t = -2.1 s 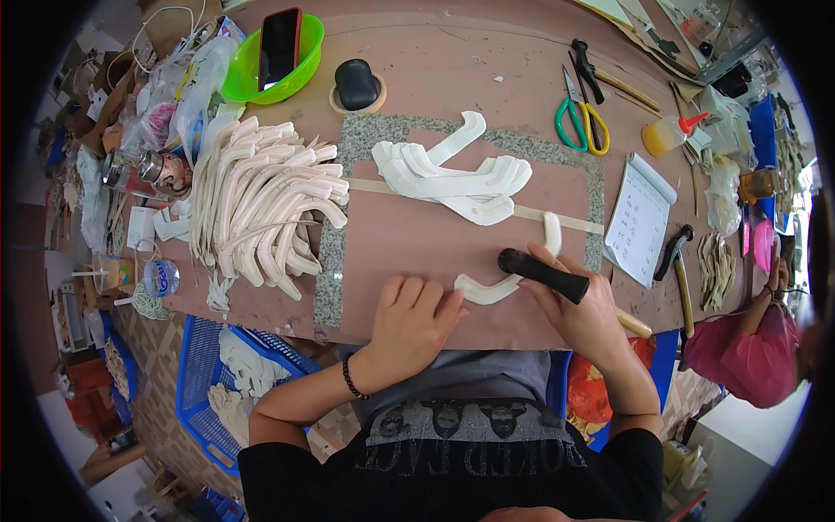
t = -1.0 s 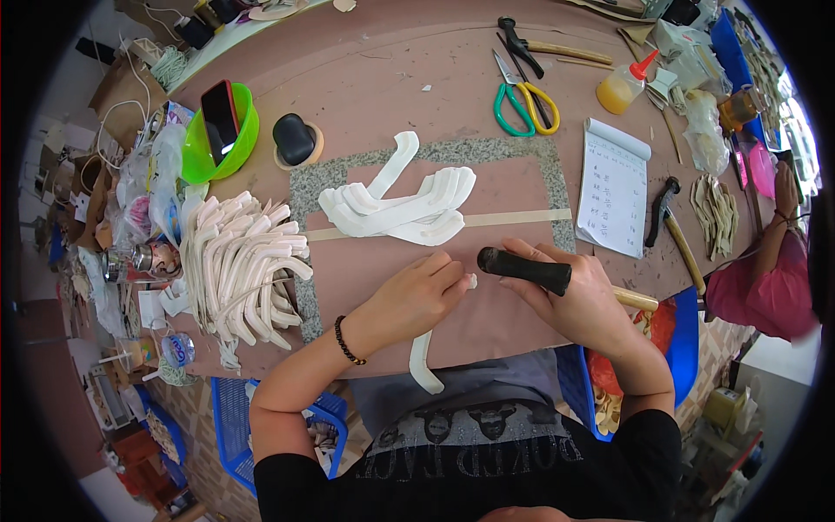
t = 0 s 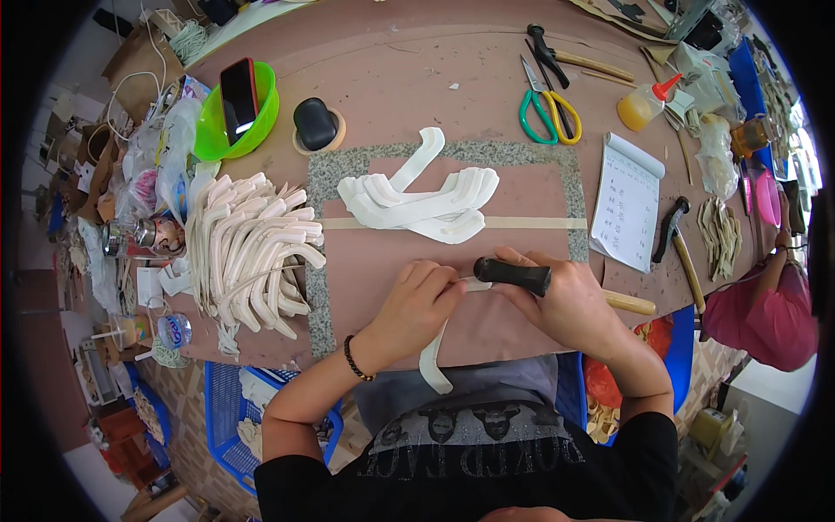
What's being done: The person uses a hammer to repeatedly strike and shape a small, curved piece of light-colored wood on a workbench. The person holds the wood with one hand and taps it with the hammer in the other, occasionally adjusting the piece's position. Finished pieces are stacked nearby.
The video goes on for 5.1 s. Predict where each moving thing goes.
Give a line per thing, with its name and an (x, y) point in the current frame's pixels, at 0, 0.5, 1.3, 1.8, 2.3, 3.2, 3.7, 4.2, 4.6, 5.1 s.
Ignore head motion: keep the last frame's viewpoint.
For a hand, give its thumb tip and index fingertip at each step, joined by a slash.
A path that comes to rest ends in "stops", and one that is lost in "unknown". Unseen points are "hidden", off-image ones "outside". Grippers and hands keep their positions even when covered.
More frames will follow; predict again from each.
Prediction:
black-headed hammer with wooden handle: (535, 278) (519, 278) (511, 277) (503, 283) (506, 280) (521, 282) (499, 304) (485, 308) (480, 294) (513, 295)
curved cream strip: (440, 326) (445, 314) (447, 310) (453, 304) (453, 300) (461, 291) (442, 299) (427, 306) (423, 312) (458, 300)
left hand: (453, 300)/(464, 287) (448, 295)/(449, 281) (450, 304)/(450, 292) (449, 306)/(451, 291) (445, 307)/(447, 297) (440, 320)/(453, 291) (427, 332)/(436, 299) (416, 338)/(422, 310) (407, 335)/(407, 319) (420, 316)/(435, 302)
right hand: (503, 291)/(497, 249) (488, 292)/(482, 252) (488, 292)/(476, 250) (484, 294)/(464, 251) (486, 298)/(466, 251) (499, 292)/(481, 252) (497, 306)/(457, 270) (476, 309)/(438, 279) (469, 311)/(433, 277) (493, 308)/(466, 261)

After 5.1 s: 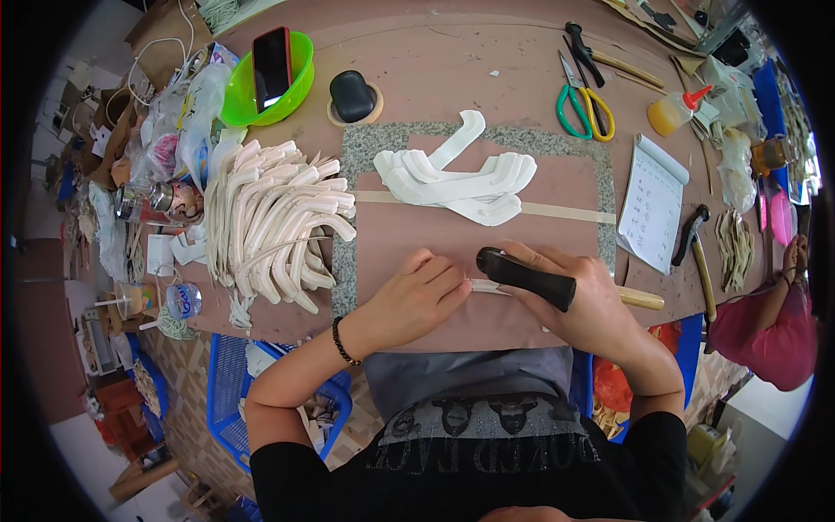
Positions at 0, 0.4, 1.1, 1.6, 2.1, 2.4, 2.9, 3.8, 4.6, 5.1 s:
black-headed hammer with wooden handle: (545, 283) (520, 284) (513, 279) (509, 285) (505, 282) (504, 285) (505, 283) (500, 289) (495, 311) (557, 257)
curved cream strip: (488, 286) (468, 290) (465, 290) (460, 294) (459, 296) (457, 298) (458, 291) (453, 305) (451, 323) (506, 291)
left hand: (446, 301)/(464, 287) (445, 296)/(453, 279) (448, 301)/(447, 289) (440, 299)/(439, 283) (447, 307)/(446, 296) (444, 313)/(446, 297) (447, 318)/(454, 302) (448, 320)/(447, 311) (465, 337)/(461, 321) (481, 307)/(471, 289)
right hand: (523, 296)/(502, 246) (500, 298)/(485, 253) (493, 295)/(481, 251) (489, 297)/(472, 254) (488, 298)/(471, 254) (485, 298)/(464, 258) (492, 291)/(463, 250) (485, 301)/(457, 267) (480, 320)/(441, 289) (525, 274)/(519, 239)

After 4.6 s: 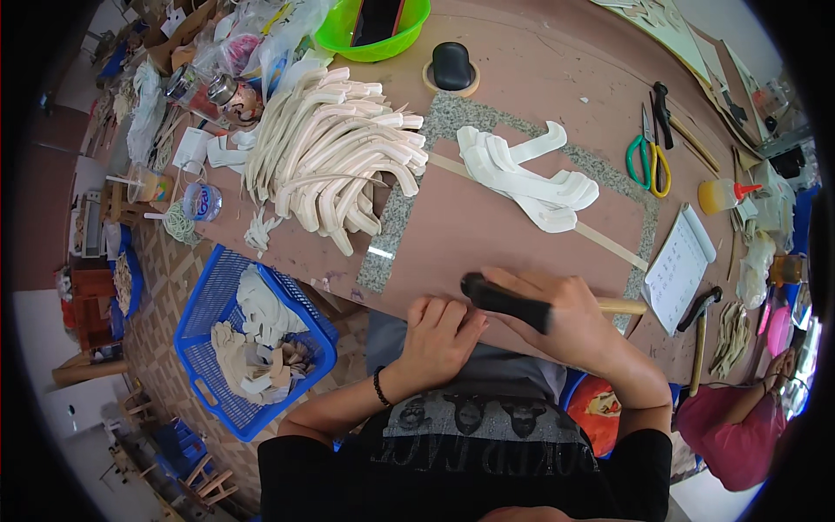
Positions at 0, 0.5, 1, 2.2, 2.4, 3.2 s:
black-headed hammer with wooden handle: (528, 308) (594, 279) (622, 274) (601, 244) (578, 221) (626, 295)
curved cream strip: (478, 308) (538, 295) (358, 195) hidden hidden hidden
curved white strip: hidden hidden hidden (525, 176) (543, 162) (489, 268)
left hand: (480, 328)/(485, 310) (508, 302)/(507, 282) (332, 207)/(340, 184) (542, 183)/(529, 173) (531, 172)/(516, 172) (532, 279)/(538, 264)
right hand: (509, 313)/(488, 270) (561, 284)/(566, 251) (597, 281)/(606, 253) (576, 267)/(578, 228) (563, 244)/(555, 219) (589, 297)/(602, 259)

